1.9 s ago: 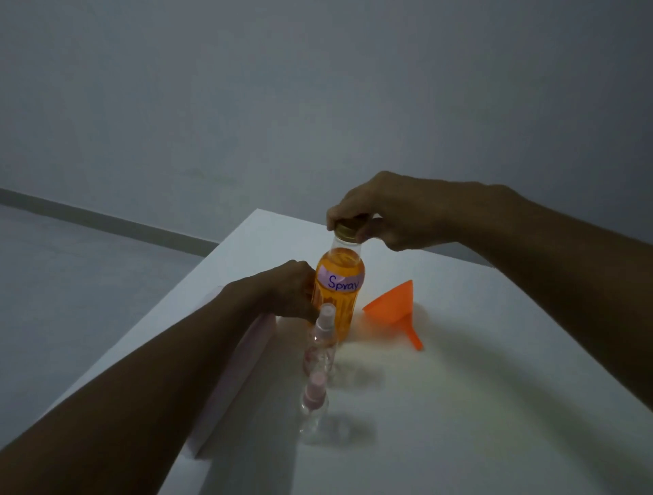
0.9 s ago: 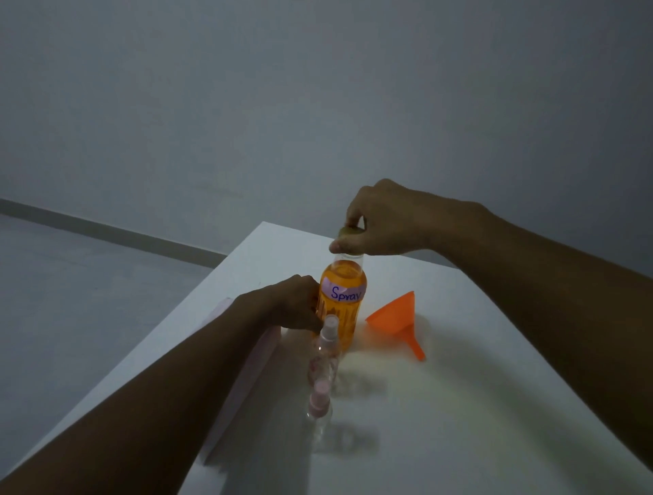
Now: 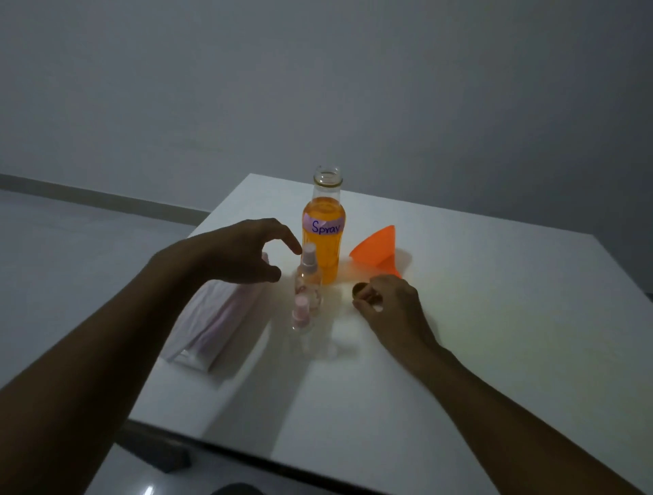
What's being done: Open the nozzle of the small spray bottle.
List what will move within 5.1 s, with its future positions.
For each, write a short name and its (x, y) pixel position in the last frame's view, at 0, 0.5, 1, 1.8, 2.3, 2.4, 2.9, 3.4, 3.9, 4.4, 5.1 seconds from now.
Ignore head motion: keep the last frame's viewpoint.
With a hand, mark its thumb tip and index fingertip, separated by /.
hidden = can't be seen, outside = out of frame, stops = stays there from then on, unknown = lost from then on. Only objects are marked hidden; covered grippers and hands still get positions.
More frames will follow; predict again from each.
small flower-patterned bottle: (308, 285) (309, 272) (440, 307) (475, 341) (468, 345) (470, 348) (478, 354) (536, 348) (652, 373) outside (644, 385)
pale pink spray nozzle with tube: (309, 255) (305, 240) (481, 294) (529, 338) (519, 340) (513, 347) (533, 357) outside outside outside outside
left hand: (278, 271)/(299, 246) (318, 276)/(315, 245) (466, 330)/(459, 282) (496, 353)/(483, 328) (495, 364)/(477, 325) (495, 370)/(479, 327) (502, 376)/(486, 333) (550, 368)/(528, 330) outside/(650, 358) outside/(650, 370) (436, 386)/(427, 366)
right hand: (357, 300)/(362, 300) (402, 327)/(398, 312) (519, 321)/(516, 304) (508, 359)/(506, 320) (511, 339)/(495, 316) (517, 330)/(495, 336) (515, 345)/(504, 346) outside outside outside (548, 438)/(534, 417)

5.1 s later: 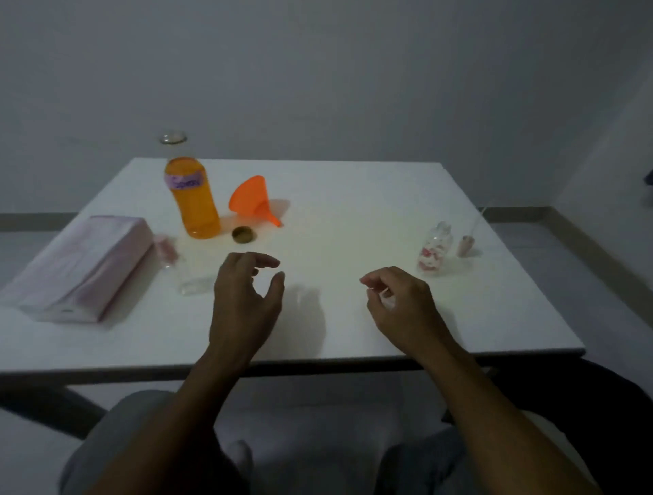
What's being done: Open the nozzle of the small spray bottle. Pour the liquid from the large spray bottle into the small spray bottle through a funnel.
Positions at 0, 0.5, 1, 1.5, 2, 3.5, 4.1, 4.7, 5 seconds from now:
small plain clear bottle: (181, 274) (177, 269) (280, 264) (300, 253) (305, 255) (323, 247) (337, 260) stops
pink spray nozzle with tube: (165, 249) (168, 247) (313, 252) (330, 243) (335, 243) (372, 230) (375, 243) stops
left hand: (276, 275)/(267, 262) (200, 272)/(168, 263) (287, 273)/(285, 248) (305, 257)/(307, 247) (309, 261)/(312, 246) (327, 257)/(324, 251) (345, 271)/(338, 255) (248, 236)/(243, 219) (194, 197)/(160, 182)
right hand: (367, 294)/(357, 283) (299, 296)/(302, 267) (296, 248)/(306, 251) (322, 255)/(319, 239) (326, 247)/(328, 234) (371, 230)/(370, 219) (370, 245)/(378, 224) (314, 307)/(303, 300) (256, 238)/(257, 220)

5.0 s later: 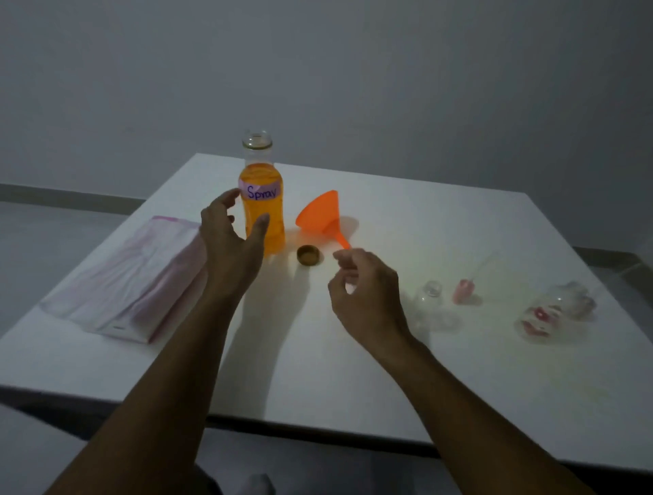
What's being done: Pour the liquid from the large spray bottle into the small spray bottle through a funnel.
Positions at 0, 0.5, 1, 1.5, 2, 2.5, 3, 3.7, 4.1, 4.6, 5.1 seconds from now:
large bottle labeled Spray: (262, 197) (262, 195) (267, 200) (340, 238) (353, 237) (374, 229) (372, 214) (375, 212) (373, 209) (376, 210) (379, 210)
orange plastic funnel: (321, 216) (319, 208) (358, 169) (470, 229) (462, 242) (461, 253) stops
left hand: (268, 211)/(232, 188) (282, 201)/(246, 176) (291, 210)/(255, 180) (358, 252)/(329, 209) (370, 255)/(341, 206) (374, 269)/(365, 198) (357, 251)/(368, 179) (350, 246)/(374, 177) (346, 243)/(369, 174) (348, 242)/(375, 175) (349, 240)/(377, 173)
right hand: (333, 268)/(335, 246) (292, 216)/(338, 189) (338, 176)/(387, 140) (464, 250)/(493, 199) (463, 276)/(484, 209) (457, 293)/(479, 218) (458, 291)/(483, 220) (461, 289)/(483, 220) stops

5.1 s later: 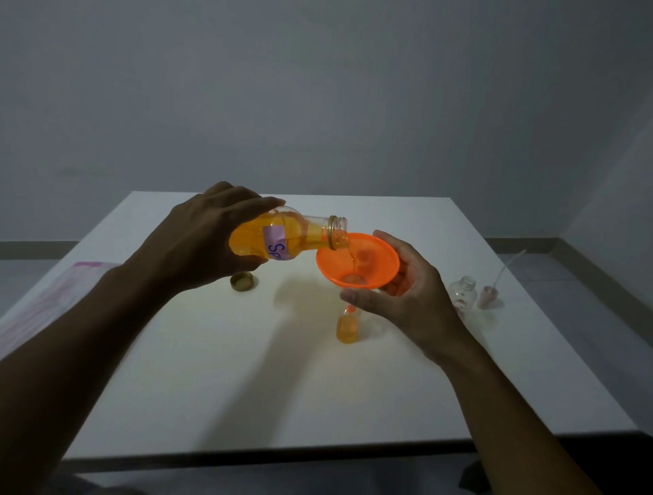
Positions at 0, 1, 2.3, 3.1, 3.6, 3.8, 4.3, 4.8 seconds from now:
large bottle labeled Spray: (281, 235) (282, 234) (280, 237) (295, 225) (386, 225) (397, 227) (402, 223) (408, 216)
orange plastic funnel: (357, 263) (358, 263) (358, 261) (413, 229) (510, 228) (505, 234) (490, 243) (487, 244)
left hand: (259, 265)/(275, 202) (258, 264)/(274, 202) (269, 274)/(269, 206) (299, 264)/(282, 197) (382, 262)/(373, 198) (393, 264)/(384, 199) (385, 254)/(395, 189) (382, 243)/(408, 179)
right hand: (349, 295)/(373, 232) (351, 294)/(373, 232) (350, 292)/(375, 228) (409, 252)/(438, 199) (500, 242)/(530, 205) (492, 247)/(525, 211) (480, 264)/(516, 216) (476, 264)/(509, 217)

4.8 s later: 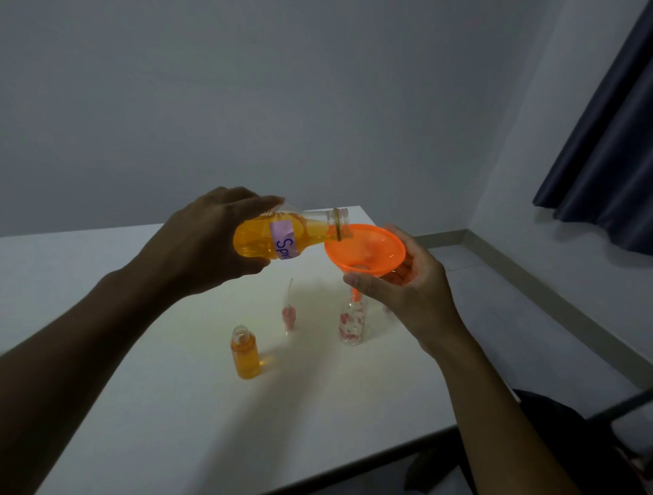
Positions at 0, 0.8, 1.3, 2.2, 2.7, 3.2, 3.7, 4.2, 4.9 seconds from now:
left hand: (263, 266)/(278, 197) (263, 260)/(280, 194) (263, 261)/(282, 195) (257, 260)/(278, 194) (259, 258)/(280, 192) (261, 258)/(280, 193) (261, 260)/(278, 194) (268, 266)/(280, 196) (274, 270)/(266, 204)

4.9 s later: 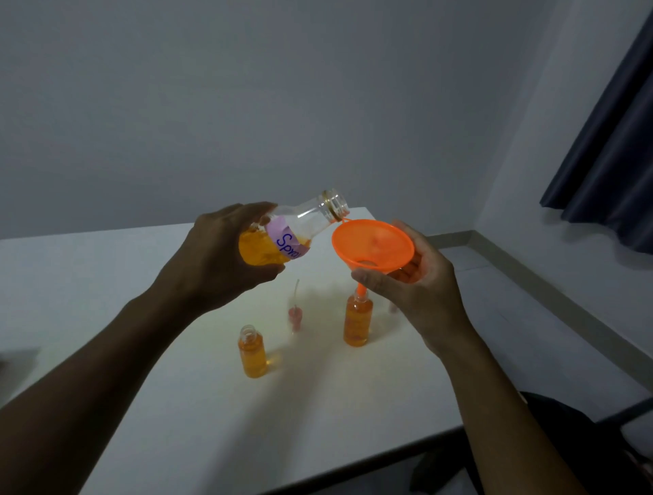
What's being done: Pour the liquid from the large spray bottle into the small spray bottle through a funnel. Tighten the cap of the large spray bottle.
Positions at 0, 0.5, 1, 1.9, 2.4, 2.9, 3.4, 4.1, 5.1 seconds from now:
large bottle labeled Spray: (288, 234) (277, 233) (132, 230) (38, 282) (50, 283) (52, 282) (54, 281) (61, 281) (61, 281)
gold bottle cap: hidden hidden (138, 329) (138, 329) (138, 329) (129, 323) (22, 207) (15, 224) (6, 226)
orange plastic funnel: (372, 249) (368, 248) (209, 199) (127, 276) (97, 287) stops
left hand: (281, 271)/(272, 206) (275, 273)/(261, 207) (148, 254)/(108, 203) (62, 286)/(9, 259) (82, 315)/(39, 291) (82, 320)/(46, 301) (78, 312)/(41, 297) (79, 311)/(55, 297) (82, 312)/(54, 299)
right hand: (362, 274)/(395, 219) (355, 275)/(391, 214) (185, 212)/(256, 166) (103, 294)/(149, 241) (110, 301)/(142, 268) (100, 325)/(120, 301) outside/(18, 202) (23, 229)/outside outside/(36, 214)

